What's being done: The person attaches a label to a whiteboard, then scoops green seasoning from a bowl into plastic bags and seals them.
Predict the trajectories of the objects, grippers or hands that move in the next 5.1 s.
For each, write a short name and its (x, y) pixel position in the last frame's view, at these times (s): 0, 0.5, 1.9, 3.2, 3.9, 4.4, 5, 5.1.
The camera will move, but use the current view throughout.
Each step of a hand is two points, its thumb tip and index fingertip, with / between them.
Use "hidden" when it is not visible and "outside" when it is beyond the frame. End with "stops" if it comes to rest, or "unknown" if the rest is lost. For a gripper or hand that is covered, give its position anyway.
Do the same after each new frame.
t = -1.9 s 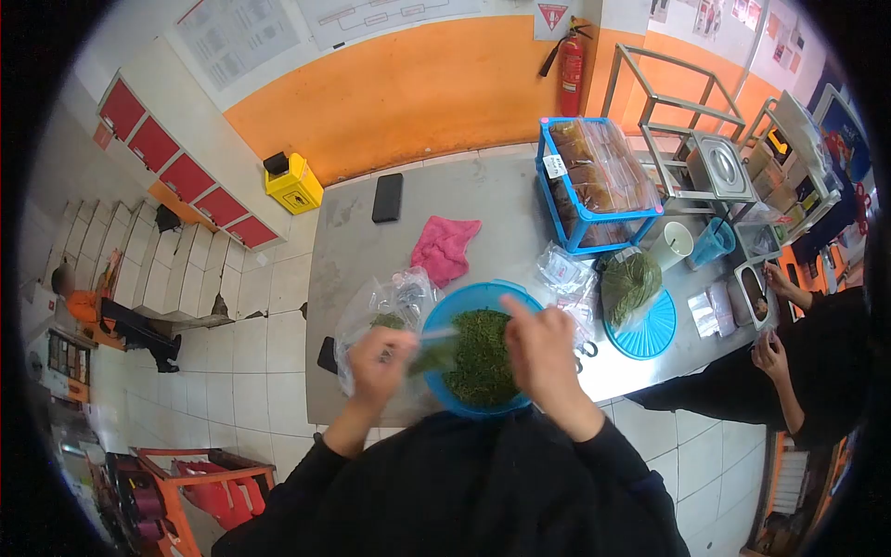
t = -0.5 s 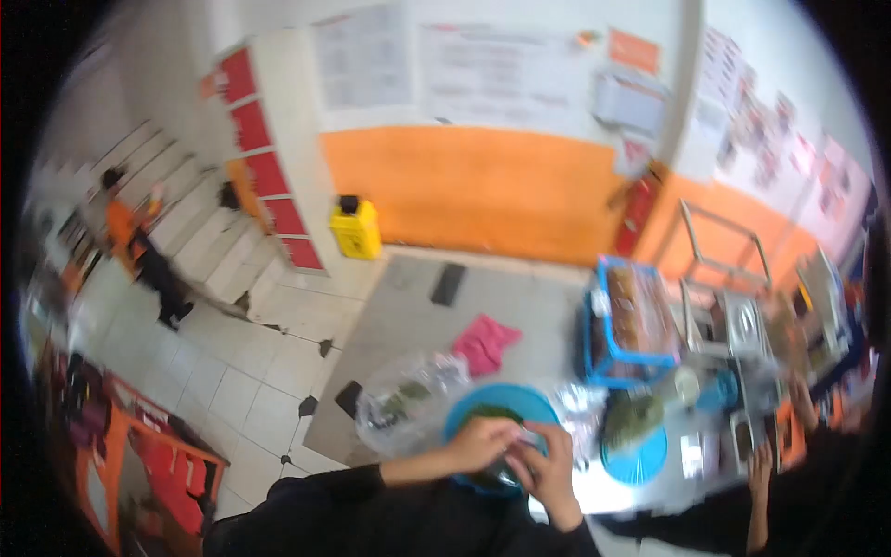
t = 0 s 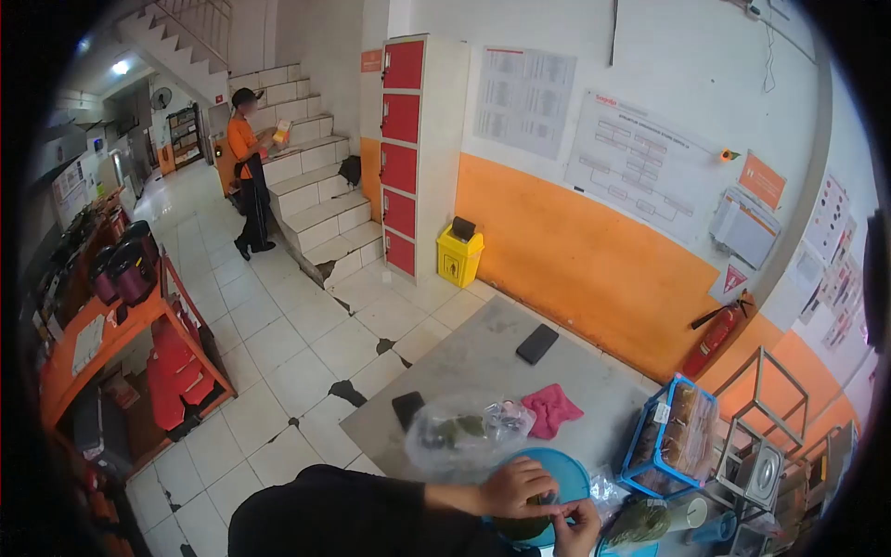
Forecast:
small clear zip bag: (547, 504) hidden (524, 488) (529, 464) (544, 483) (548, 483) stops
dark long-handled spoon: hidden hidden hidden (528, 504) (569, 490) hidden hidden hidden
left hand: (555, 504)/(554, 493) (530, 491)/(536, 489) (530, 492)/(541, 453) (529, 482)/(533, 439) (542, 505)/(549, 470) (541, 501)/(555, 463) (539, 478)/(545, 475) (538, 476)/(541, 475)
right hand: (551, 511)/(555, 508) (528, 496)/(528, 497) (508, 492)/(512, 475) (536, 509)/(537, 510) (586, 517)/(590, 513) (560, 504)/(566, 498) (570, 494)/(572, 489) (572, 495)/(575, 486)

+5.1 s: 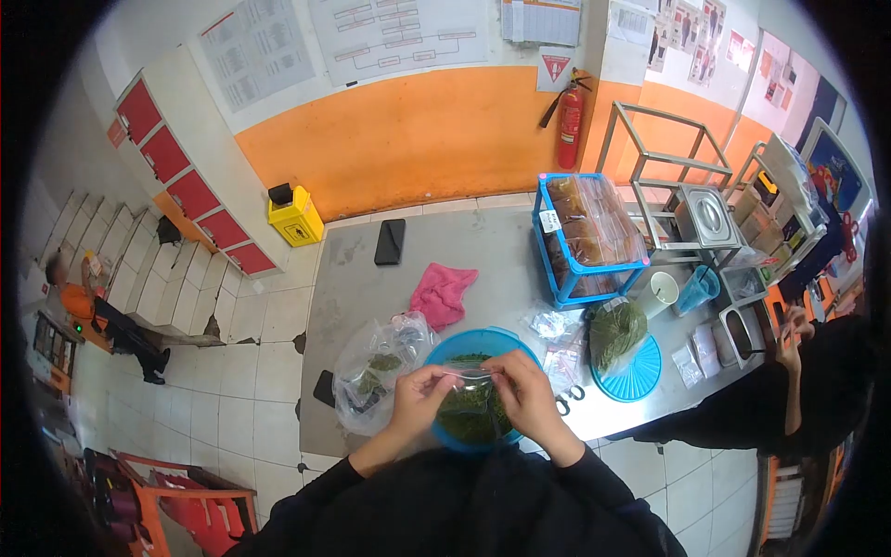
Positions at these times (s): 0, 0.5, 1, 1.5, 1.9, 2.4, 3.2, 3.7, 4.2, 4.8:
small clear zip bag: (469, 389) (467, 395) (459, 410) (378, 373) hidden hidden hidden hidden hidden hidden
small clear zip bag: hidden hidden hidden hidden hidden (467, 403) (471, 383) (465, 404) (462, 405) (436, 381)
left hand: (452, 380)/(456, 375) (448, 383)/(451, 386) (453, 397)/(455, 397) (357, 372)/(358, 374) (410, 380)/(410, 381) (464, 378)/(483, 374) (462, 399)/(462, 396) (463, 409)/(455, 408) (480, 421)/(464, 374) (460, 396)/(433, 362)
right hand: (495, 378)/(489, 369) (489, 390)/(488, 353) (468, 397)/(461, 355) (549, 359)/(563, 333) (550, 385)/(558, 384) (475, 415)/(477, 406) (460, 412)/(472, 412) (468, 408)/(475, 409) (472, 405)/(479, 405) (468, 397)/(480, 377)

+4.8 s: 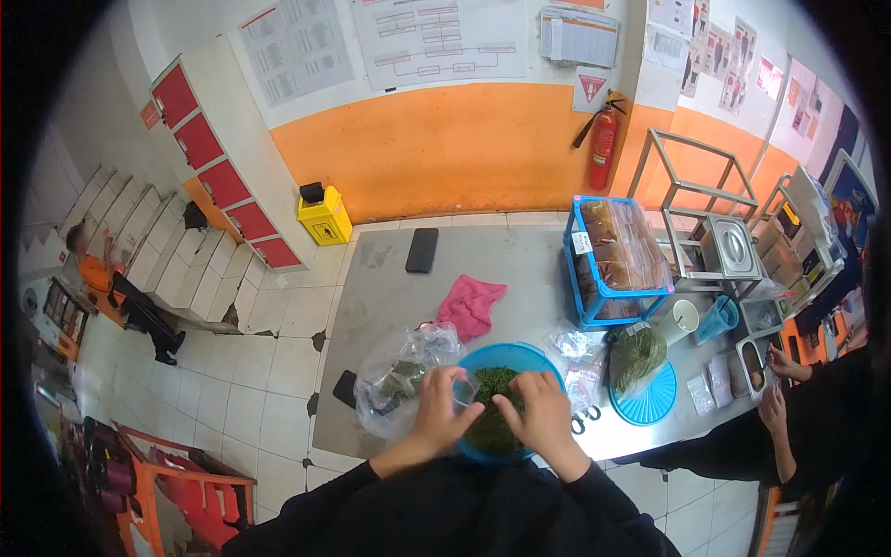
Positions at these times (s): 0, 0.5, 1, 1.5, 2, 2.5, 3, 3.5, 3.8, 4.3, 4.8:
small clear zip bag: (464, 390) (447, 384) (448, 386) (481, 389) (478, 387) (481, 393) (494, 400) (490, 410) (480, 424) (402, 389) hidden
dark long-handled spoon: hidden (507, 389) (501, 408) (516, 375) (522, 374) (524, 402) (525, 428) stops
left hand: (486, 407)/(462, 372) (462, 401)/(440, 361) (473, 406)/(441, 357) (500, 412)/(478, 370) (499, 409)/(475, 366) (500, 396)/(463, 355) (477, 382)/(481, 381) (479, 394)/(480, 397) (477, 407)/(478, 407) (376, 378)/(374, 374) (464, 405)/(465, 385)
right hand: (495, 407)/(507, 389) (521, 406)/(528, 406) (519, 412)/(523, 407) (553, 401)/(554, 396) (565, 401)/(564, 395) (502, 405)/(498, 395) (519, 388)/(511, 368) (511, 401)/(513, 352) (492, 412)/(488, 368) (557, 382)/(560, 355) (573, 401)/(579, 403)

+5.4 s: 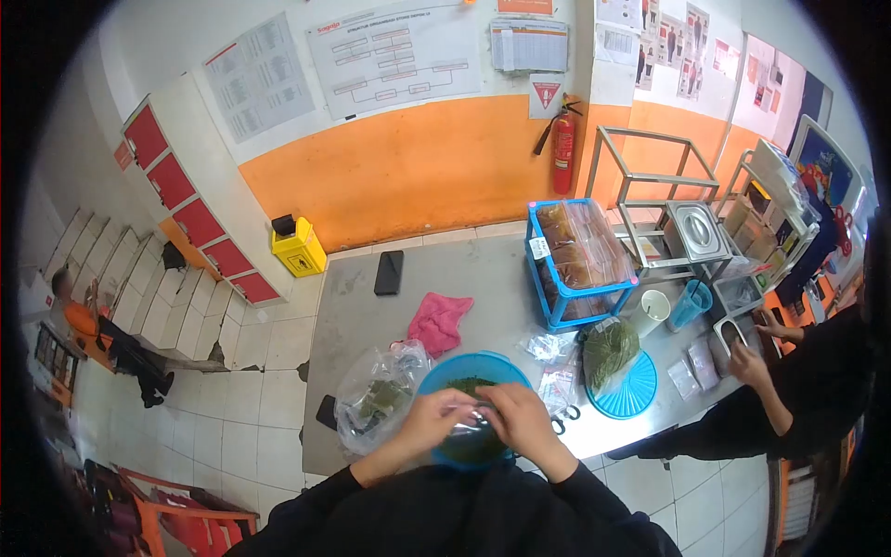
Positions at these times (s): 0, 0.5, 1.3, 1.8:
small clear zip bag: (473, 421) (468, 402) (472, 389) (474, 408)
left hand: (470, 409)/(475, 405) (473, 415)/(473, 411) (465, 413)/(464, 413) (472, 423)/(455, 395)
right hand: (481, 410)/(484, 398) (464, 424)/(476, 424) (468, 418)/(475, 414) (485, 419)/(493, 421)

